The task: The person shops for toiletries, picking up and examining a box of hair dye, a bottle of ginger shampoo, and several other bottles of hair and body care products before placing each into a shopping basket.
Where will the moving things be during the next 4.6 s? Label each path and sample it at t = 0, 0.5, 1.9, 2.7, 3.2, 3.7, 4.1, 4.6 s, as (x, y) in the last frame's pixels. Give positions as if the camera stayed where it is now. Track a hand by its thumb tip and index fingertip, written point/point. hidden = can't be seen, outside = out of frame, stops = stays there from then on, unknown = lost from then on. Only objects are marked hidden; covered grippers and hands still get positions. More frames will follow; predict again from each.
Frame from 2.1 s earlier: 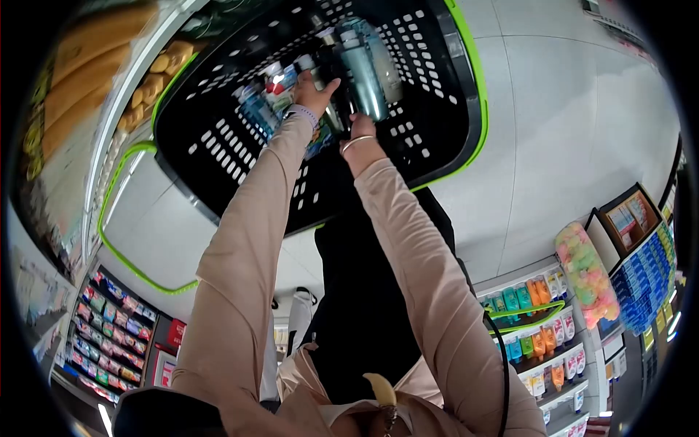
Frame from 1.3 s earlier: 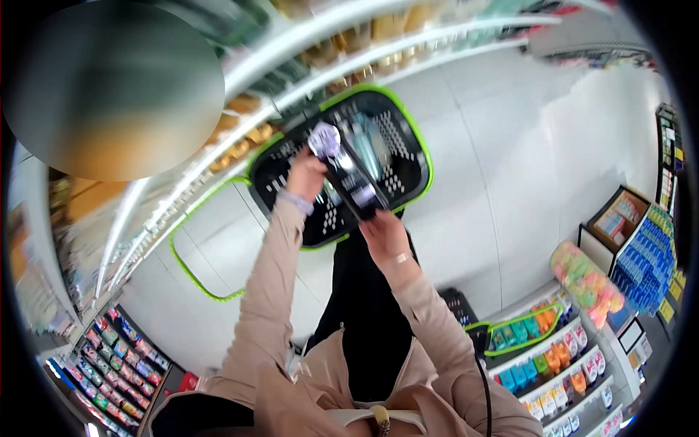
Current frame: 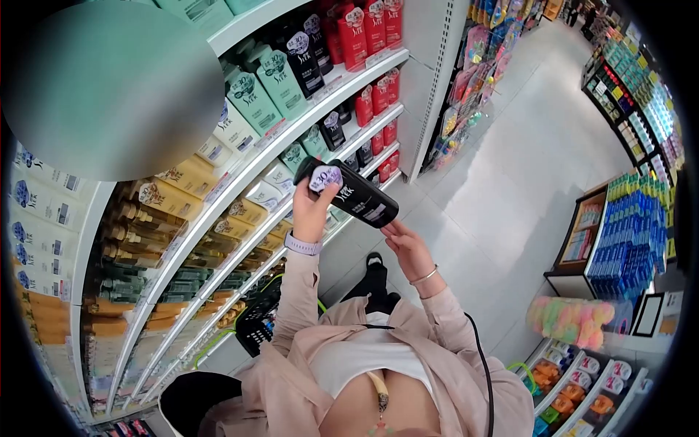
black pump bottle with purple sticker: (352, 193) (345, 72) (326, 52) stops
left hand: (335, 183)/(322, 163) (349, 49)/(330, 33) (330, 34)/(327, 27) (332, 39)/(322, 31) (328, 50)/(317, 37) (398, 211)/(393, 203) outside/(356, 410) outside
right hand: (396, 237)/(388, 217) (378, 82)/(370, 72) (381, 74)/(363, 73) (398, 110)/(380, 113) (409, 119)/(392, 122) (392, 157)/(377, 163) (335, 249)/(326, 256) (332, 300)/(332, 303)

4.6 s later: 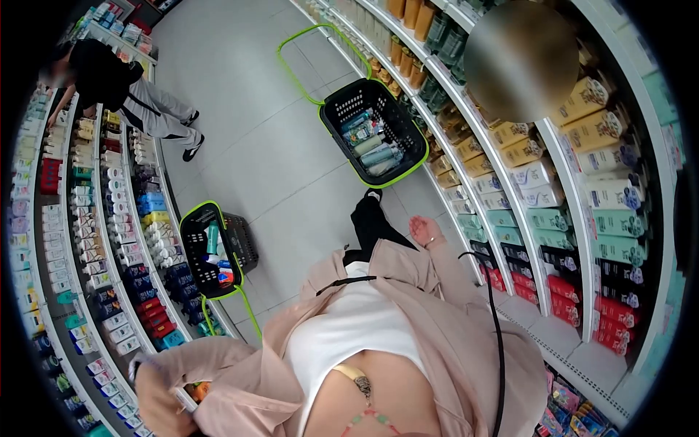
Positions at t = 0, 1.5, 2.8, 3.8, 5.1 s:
black shopping basket with green handle: (374, 133) (374, 133) (374, 133) (363, 97) (313, 47)
left hand: (185, 428)/outside (282, 88)/(281, 91) (275, 90)/(275, 94) (213, 69)/(214, 73) (209, 15)/(212, 18)
right hand: (420, 218)/(416, 217) (329, 173)/(326, 177) (346, 115)/(344, 118) (287, 35)/(297, 47) (268, 19)/(267, 19)

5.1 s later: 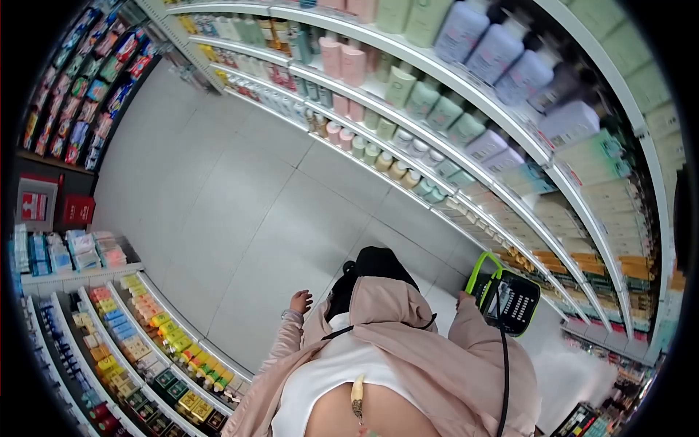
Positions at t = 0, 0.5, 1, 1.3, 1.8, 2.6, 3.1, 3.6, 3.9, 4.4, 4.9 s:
black shopping basket with green handle: (509, 302) (472, 285) (423, 245) (368, 202) (305, 151) (233, 102) (219, 100) (222, 105) (226, 110) stops
translucent teal pump bottle: hidden hidden hidden hidden (324, 174) (255, 124) (242, 118) (244, 120) (248, 128) stops
left hand: (306, 293)/(308, 290) (272, 264)/(275, 261) (226, 182)/(231, 182) (182, 167)/(186, 166) (162, 188)/(167, 187) (153, 99)/(158, 103) (152, 93)/(155, 93) (156, 97)/(156, 101) (166, 109)/(172, 105) (222, 115)/(226, 114) (234, 120)/(238, 119)
right hand: (459, 293)/(460, 296) (401, 248)/(402, 253) (327, 166)/(332, 172) (275, 121)/(284, 126) (220, 95)/(227, 99) (167, 87)/(173, 86) (164, 97)/(167, 100) (185, 135)/(185, 138) (193, 130)/(194, 133) (219, 131)/(223, 134) (220, 131)/(234, 137)

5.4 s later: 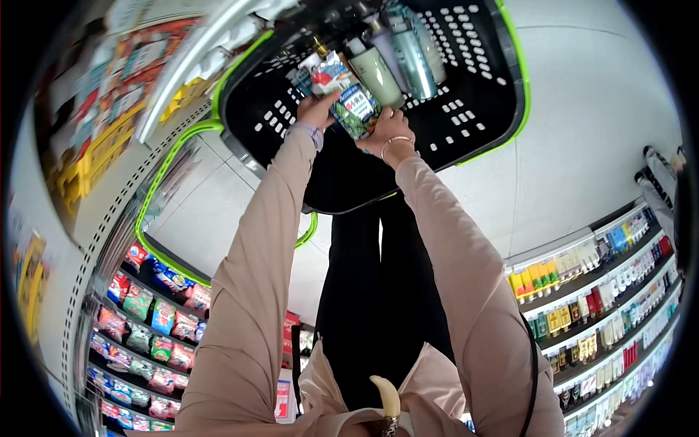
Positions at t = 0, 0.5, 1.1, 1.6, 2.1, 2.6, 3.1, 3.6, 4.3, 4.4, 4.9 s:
green patterned bottle with white pump: (347, 101) (289, 360) hidden hidden hidden hidden hidden hidden hidden hidden hidden
left hand: (340, 91)/(334, 89) (269, 373)/(233, 319) unknown
right hand: (365, 142)/(389, 113) (354, 389)/(421, 365) unknown

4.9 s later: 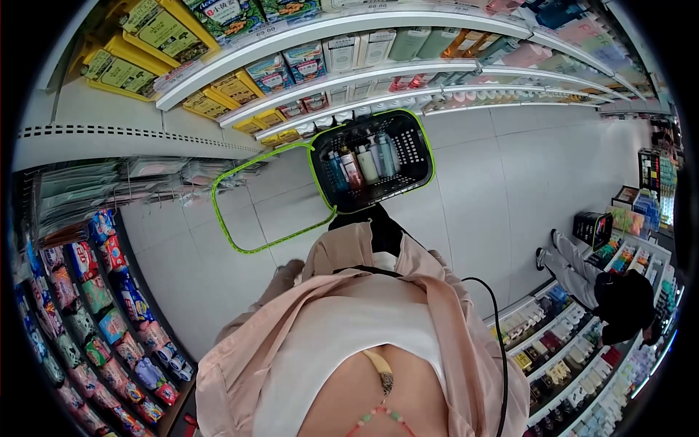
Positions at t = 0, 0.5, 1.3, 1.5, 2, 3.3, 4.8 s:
black shopping basket with green handle: (371, 161) (371, 161) (355, 155) (357, 155) (386, 154) (440, 141) (424, 142)
translucent teal pump bottle: (386, 155) (386, 155) (378, 152) (378, 151) (397, 153) (451, 140) (406, 158)
left hand: (304, 262)/(303, 257) (279, 243)/(275, 242) (250, 244)/(254, 245) (232, 249)/(232, 248) (247, 243)/(231, 234) (315, 219)/(304, 228) (440, 132)/(426, 126)
right hand: (421, 255)/(421, 255) (431, 273)/(432, 274) (434, 272)/(437, 271) (427, 266)/(429, 266) (426, 267)/(427, 266) (494, 241)/(492, 240) (448, 148)/(445, 150)

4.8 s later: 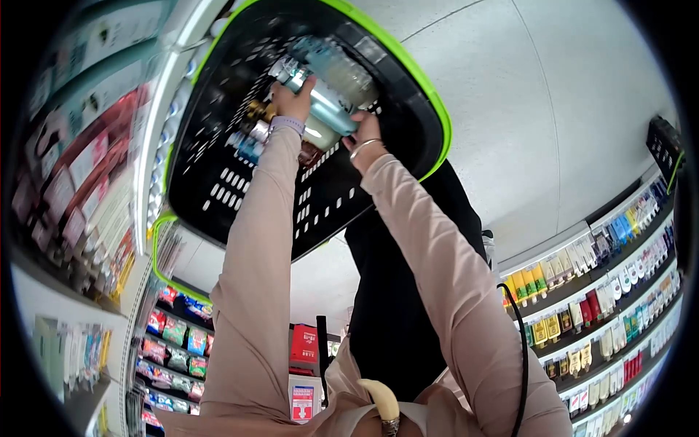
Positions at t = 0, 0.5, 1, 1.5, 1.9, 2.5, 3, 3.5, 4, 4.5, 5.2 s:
translucent teal pump bottle: (322, 104) (277, 337) hidden hidden hidden hidden hidden hidden hidden hidden hidden
left hand: (316, 78)/(280, 79) (223, 336)/(182, 284) unknown
right hand: (353, 114)/(353, 113) (410, 364)/(384, 347) unknown

